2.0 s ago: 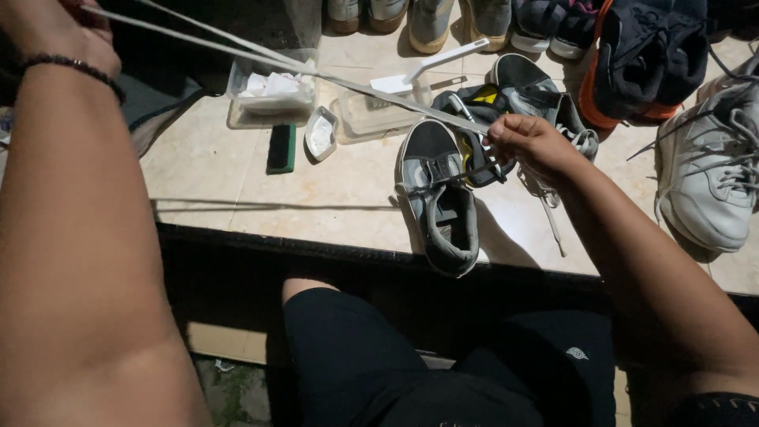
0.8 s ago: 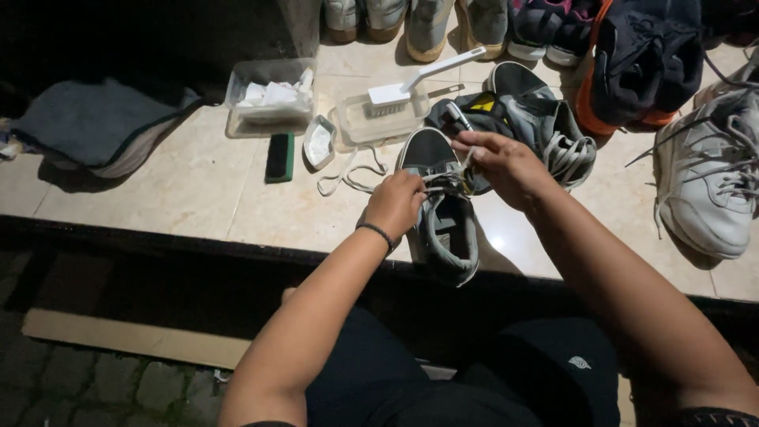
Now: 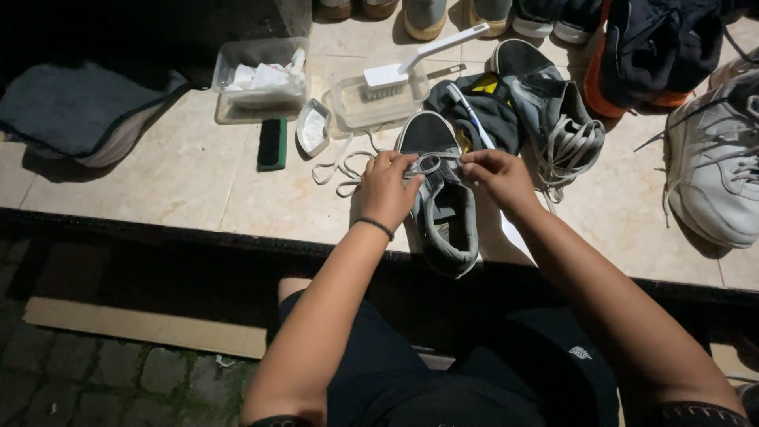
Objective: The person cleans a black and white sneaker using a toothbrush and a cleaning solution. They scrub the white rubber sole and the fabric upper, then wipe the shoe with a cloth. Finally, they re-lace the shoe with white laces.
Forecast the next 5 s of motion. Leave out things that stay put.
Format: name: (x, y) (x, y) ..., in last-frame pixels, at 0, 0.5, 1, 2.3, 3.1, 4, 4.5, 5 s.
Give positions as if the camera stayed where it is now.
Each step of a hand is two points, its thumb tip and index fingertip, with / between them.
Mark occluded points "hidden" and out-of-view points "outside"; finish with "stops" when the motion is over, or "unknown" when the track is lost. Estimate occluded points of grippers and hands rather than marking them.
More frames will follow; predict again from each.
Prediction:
white shoelace: (353, 171) (378, 165) (365, 159) (342, 176) (343, 169) (345, 172) (345, 169) (347, 165)
left hand: (417, 176)/(413, 164) (367, 160)/(365, 150) (392, 186)/(381, 173) (317, 197)/(303, 187) (400, 177)/(411, 170) (427, 176)/(430, 174) (423, 178)/(423, 163) (424, 146)/(418, 142)
right hand: (466, 168)/(463, 157) (455, 177)/(458, 161) (455, 176)/(460, 160) (456, 180)/(461, 166) (457, 175)/(461, 170) (451, 146)/(453, 129) (442, 166)/(444, 148) (462, 125)/(457, 109)

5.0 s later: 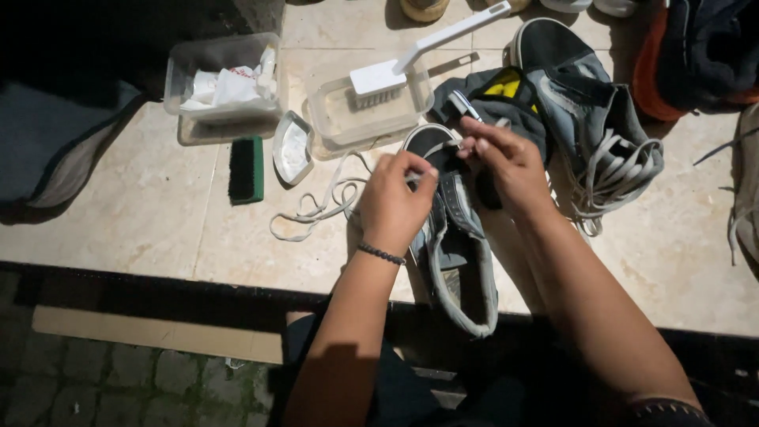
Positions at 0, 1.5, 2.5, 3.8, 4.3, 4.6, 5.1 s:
left hand: (431, 175)/(423, 170) (455, 177)/(450, 175) (439, 214)/(432, 193) (444, 194)/(435, 185) (446, 195)/(439, 184) stops
right hand: (478, 141)/(471, 119) (457, 174)/(456, 165) (473, 154)/(470, 157) (460, 167)/(462, 166) (456, 175)/(457, 169) stops

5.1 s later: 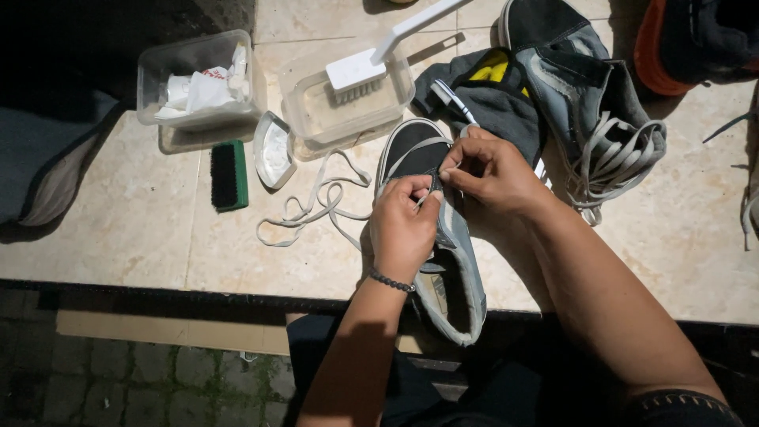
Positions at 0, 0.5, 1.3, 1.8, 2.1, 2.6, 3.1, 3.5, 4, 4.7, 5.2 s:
left hand: (435, 195)/(428, 183) (435, 194)/(430, 184) (433, 194)/(429, 184) (434, 186)/(427, 172) (430, 181)/(431, 182) (438, 185)/(433, 185) (431, 183)/(430, 184) (430, 188)/(421, 189) (438, 205)/(421, 200) (434, 205)/(423, 189) (428, 206)/(426, 184)

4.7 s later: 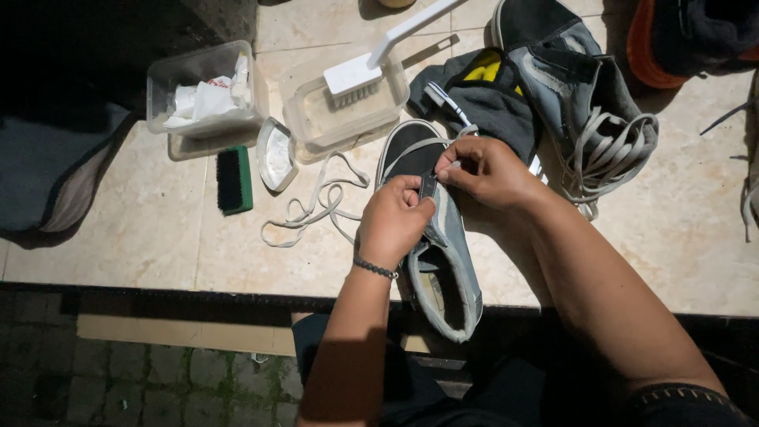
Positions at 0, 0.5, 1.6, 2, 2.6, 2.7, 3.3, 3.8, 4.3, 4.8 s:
white shoelace: (328, 203) (329, 202) (327, 203) (327, 202) (325, 204) (326, 203) (332, 207) (356, 228) (401, 271) (480, 227)
left hand: (431, 204)/(421, 189) (425, 206)/(424, 184) (425, 189)/(425, 180) (427, 187)/(426, 181) (427, 184)/(424, 182) (426, 184)/(423, 183) (313, 229)/(289, 208) (346, 237)/(338, 240) (347, 319)/(350, 305) (422, 268)/(432, 254)
right hand: (438, 179)/(439, 170) (437, 173)/(440, 167) (437, 176)/(435, 166) (439, 179)/(438, 164) (439, 179)/(439, 170) (439, 178)/(439, 170) (484, 135)/(483, 108) (430, 210)/(423, 178) (432, 262)/(410, 236) (492, 213)/(485, 200)

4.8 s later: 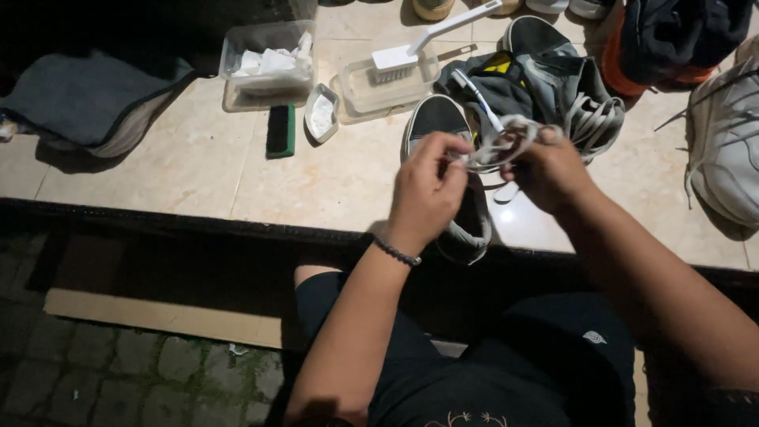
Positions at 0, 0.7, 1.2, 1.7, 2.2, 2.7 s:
black and grey low-top sneaker: (455, 196) (458, 180) (453, 178) stops
white shoelace: (503, 145) (536, 135) (440, 213) (449, 210) (450, 208) (458, 202)
left hand: (460, 164)/(470, 150) (462, 183)/(457, 163) (447, 170)/(448, 161) (435, 167)/(432, 159) (442, 164)/(441, 157) (497, 249)/(477, 231)
right hand: (507, 150)/(504, 137) (547, 144)/(542, 141) (467, 213)/(451, 190) (467, 227)/(447, 186) (457, 221)/(450, 214) (569, 135)/(596, 103)

